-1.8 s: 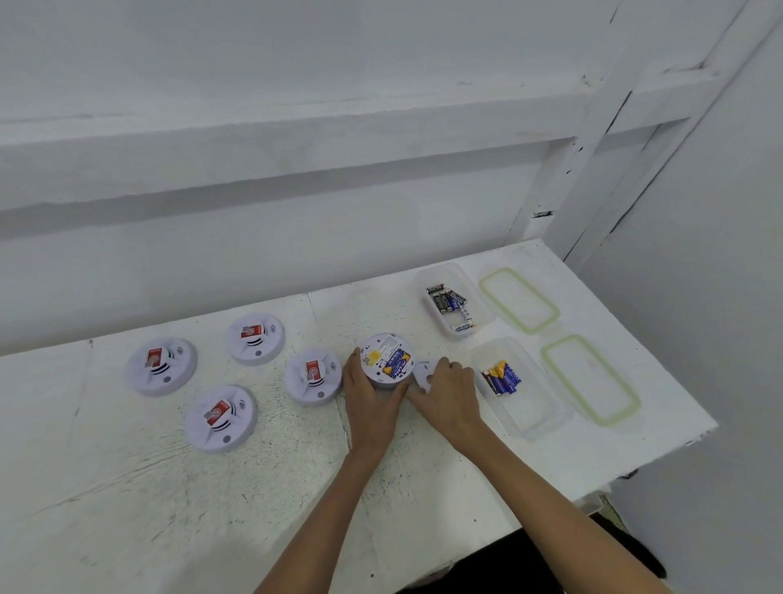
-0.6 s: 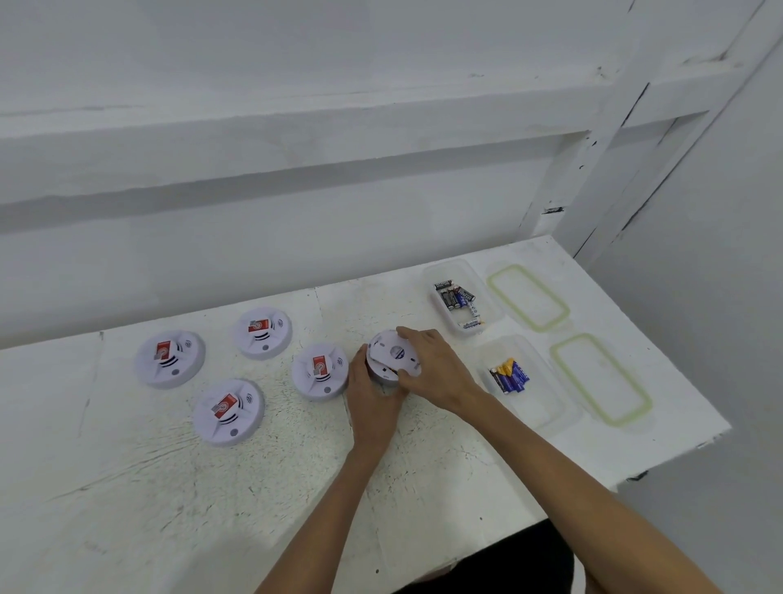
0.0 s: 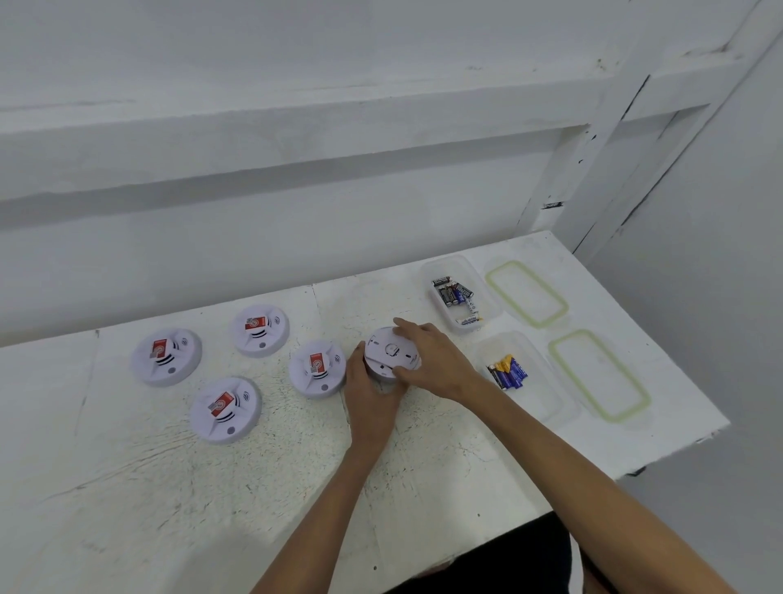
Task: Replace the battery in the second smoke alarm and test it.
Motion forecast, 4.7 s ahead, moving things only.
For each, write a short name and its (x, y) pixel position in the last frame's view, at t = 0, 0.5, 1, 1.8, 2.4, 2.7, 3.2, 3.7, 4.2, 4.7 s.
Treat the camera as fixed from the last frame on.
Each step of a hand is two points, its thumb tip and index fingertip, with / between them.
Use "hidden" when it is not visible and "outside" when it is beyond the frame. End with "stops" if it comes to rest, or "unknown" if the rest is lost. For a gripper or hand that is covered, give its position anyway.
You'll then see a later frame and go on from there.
white round smoke alarm: (388, 359) (398, 359) (408, 365) (409, 362) (420, 362) (419, 361) (420, 363) (411, 362) (413, 370) (412, 375)
white mounting plate: (393, 349) (403, 353) (409, 360) (410, 357) (421, 356) (421, 356) (420, 358) (412, 358) (418, 366) (417, 370)
left hand: (410, 376)/(372, 346) (412, 383)/(381, 352) (387, 362)/(388, 345) (390, 363)/(388, 344) (417, 371)/(403, 334) (410, 365)/(403, 334) (405, 360)/(401, 334) (428, 392)/(399, 341) (433, 398)/(409, 344) (431, 404)/(405, 349)
right hand: (396, 369)/(398, 319) (400, 378)/(411, 337) (431, 343)/(426, 356) (423, 344)/(420, 352) (434, 337)/(420, 346) (436, 337)/(418, 337) (441, 348)/(420, 339) (418, 353)/(422, 331) (411, 385)/(413, 351) (410, 387)/(414, 350)

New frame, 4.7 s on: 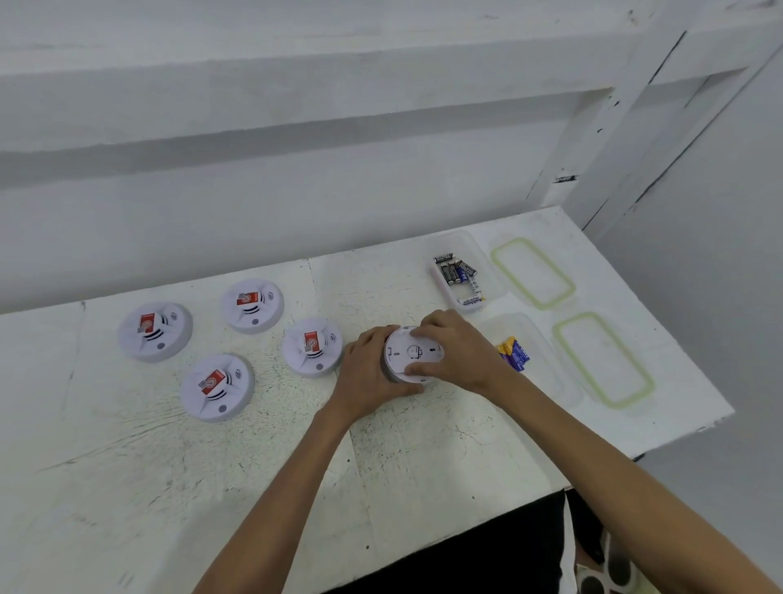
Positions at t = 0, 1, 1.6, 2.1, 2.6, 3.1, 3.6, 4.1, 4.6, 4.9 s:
white round smoke alarm: (410, 356) (405, 356) (405, 356) (406, 357) (406, 357) (403, 358) (417, 354) (413, 355) (409, 337) (409, 335)
left hand: (428, 386)/(403, 329) (423, 381)/(398, 330) (423, 379)/(396, 330) (422, 381)/(397, 331) (420, 376)/(399, 333) (419, 377)/(397, 338) (428, 381)/(401, 331) (426, 375)/(400, 329) (390, 349)/(396, 328) (394, 343)/(394, 320)
right hand: (407, 369)/(412, 330) (401, 367)/(405, 338) (401, 367)/(404, 329) (404, 370)/(409, 331) (403, 373)/(407, 339) (396, 366)/(406, 335) (458, 333)/(436, 324) (445, 378)/(425, 334) (419, 349)/(425, 328) (424, 336)/(427, 323)

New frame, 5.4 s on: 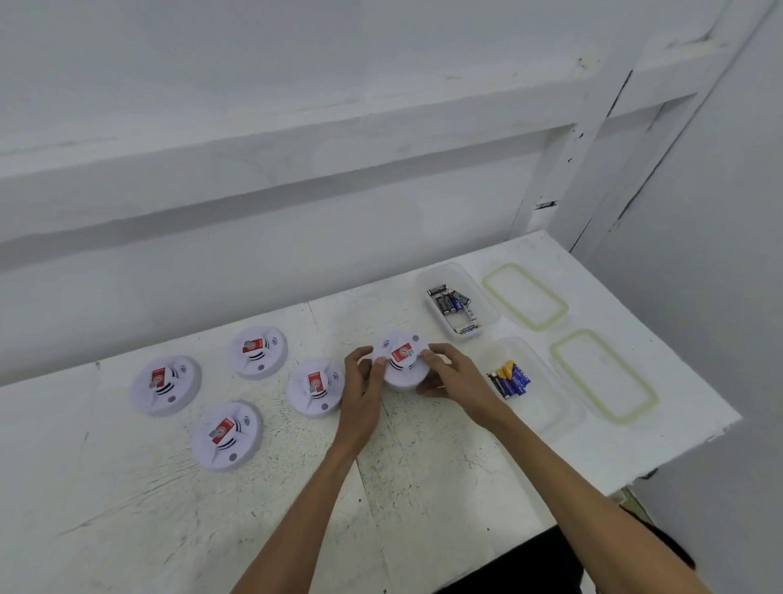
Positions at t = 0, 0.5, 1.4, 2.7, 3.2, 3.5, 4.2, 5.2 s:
left hand: (380, 359)/(375, 349) (395, 357)/(375, 335) (415, 376)/(388, 336) (412, 380)/(394, 343) (413, 376)/(389, 338) (412, 377)/(388, 338) (391, 364)/(387, 339) (388, 360)/(387, 340)

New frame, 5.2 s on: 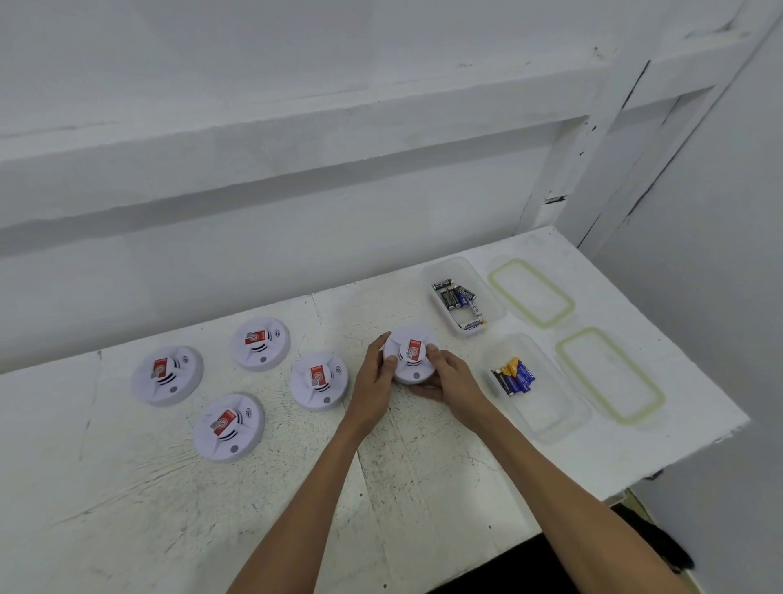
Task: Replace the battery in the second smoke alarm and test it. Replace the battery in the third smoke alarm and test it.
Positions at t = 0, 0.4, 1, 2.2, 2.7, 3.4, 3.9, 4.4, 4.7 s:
white round smoke alarm: (411, 355) (412, 354) (412, 353) (412, 353) (411, 352) (340, 311) (341, 319) stops
left hand: (392, 355)/(390, 335) (392, 355)/(392, 335) (393, 354)/(390, 335) (392, 354)/(390, 334) (392, 350)/(391, 331) (336, 336)/(323, 305) (324, 341)/(319, 315) (241, 396)/(244, 370) (252, 454)/(218, 424)
right hand: (428, 347)/(416, 356) (428, 347)/(416, 358) (428, 346)/(416, 357) (428, 347)/(416, 356) (426, 344)/(411, 352) (365, 332)/(359, 311) (362, 327)/(365, 310) (287, 360)/(271, 356) (258, 412)/(251, 396)

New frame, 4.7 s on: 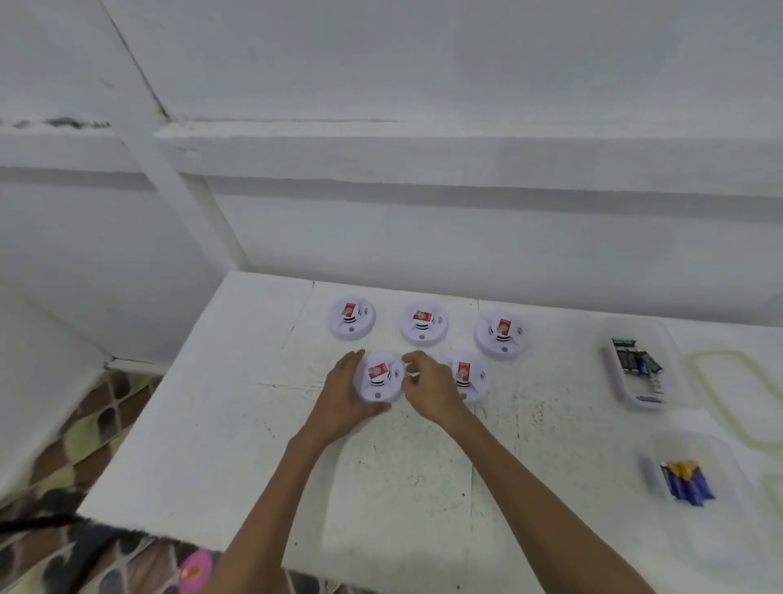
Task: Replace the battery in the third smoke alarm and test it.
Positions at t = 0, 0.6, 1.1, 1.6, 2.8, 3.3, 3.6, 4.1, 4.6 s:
white round smoke alarm: (379, 376) (414, 353) (513, 357) (565, 417) (564, 430) (562, 431) (564, 431) (555, 430) (549, 428)
white mounting plate: hidden hidden (511, 355) (564, 411) (561, 425) (561, 428) (564, 428) (601, 408) (588, 412)
left hand: (390, 407)/(373, 371) (414, 372)/(384, 334) (474, 350)/(489, 336) (571, 456)/(551, 393) (561, 461)/(541, 399) (561, 465)/(548, 403) (569, 473)/(553, 406) (539, 471)/(535, 399) (558, 468)/(533, 405)
right hand: (408, 376)/(405, 361) (426, 372)/(431, 339) (522, 368)/(543, 349) (579, 425)/(599, 414) (544, 436)/(585, 421) (546, 442)/(579, 432) (546, 442)/(580, 428) (605, 419)/(611, 397) (586, 420)/(588, 412)

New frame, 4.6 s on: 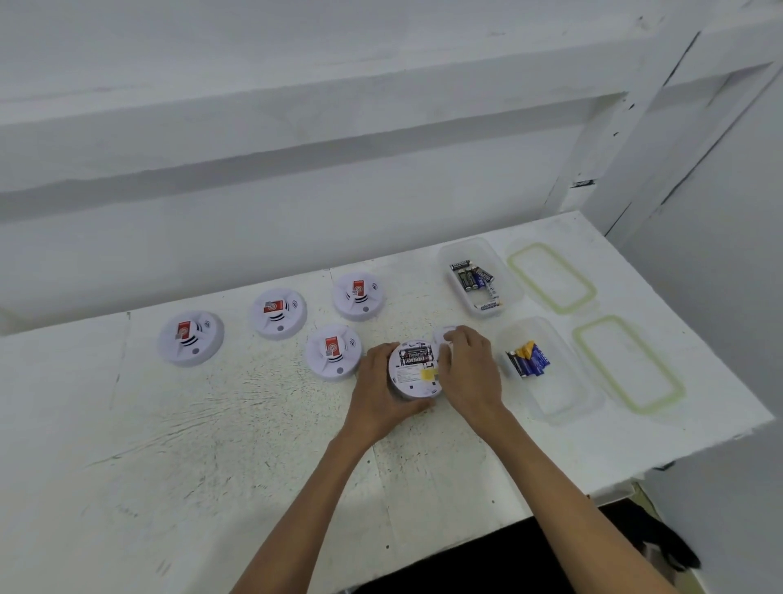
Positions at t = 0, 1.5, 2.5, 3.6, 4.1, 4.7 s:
black AA battery: (415, 352) hidden (522, 352) (514, 362) stops
right hand: (446, 345)/(447, 337) (420, 344)/(424, 339) (514, 351)/(510, 350) (429, 370)/(429, 344) (419, 372)/(421, 345) (430, 376)/(420, 361)

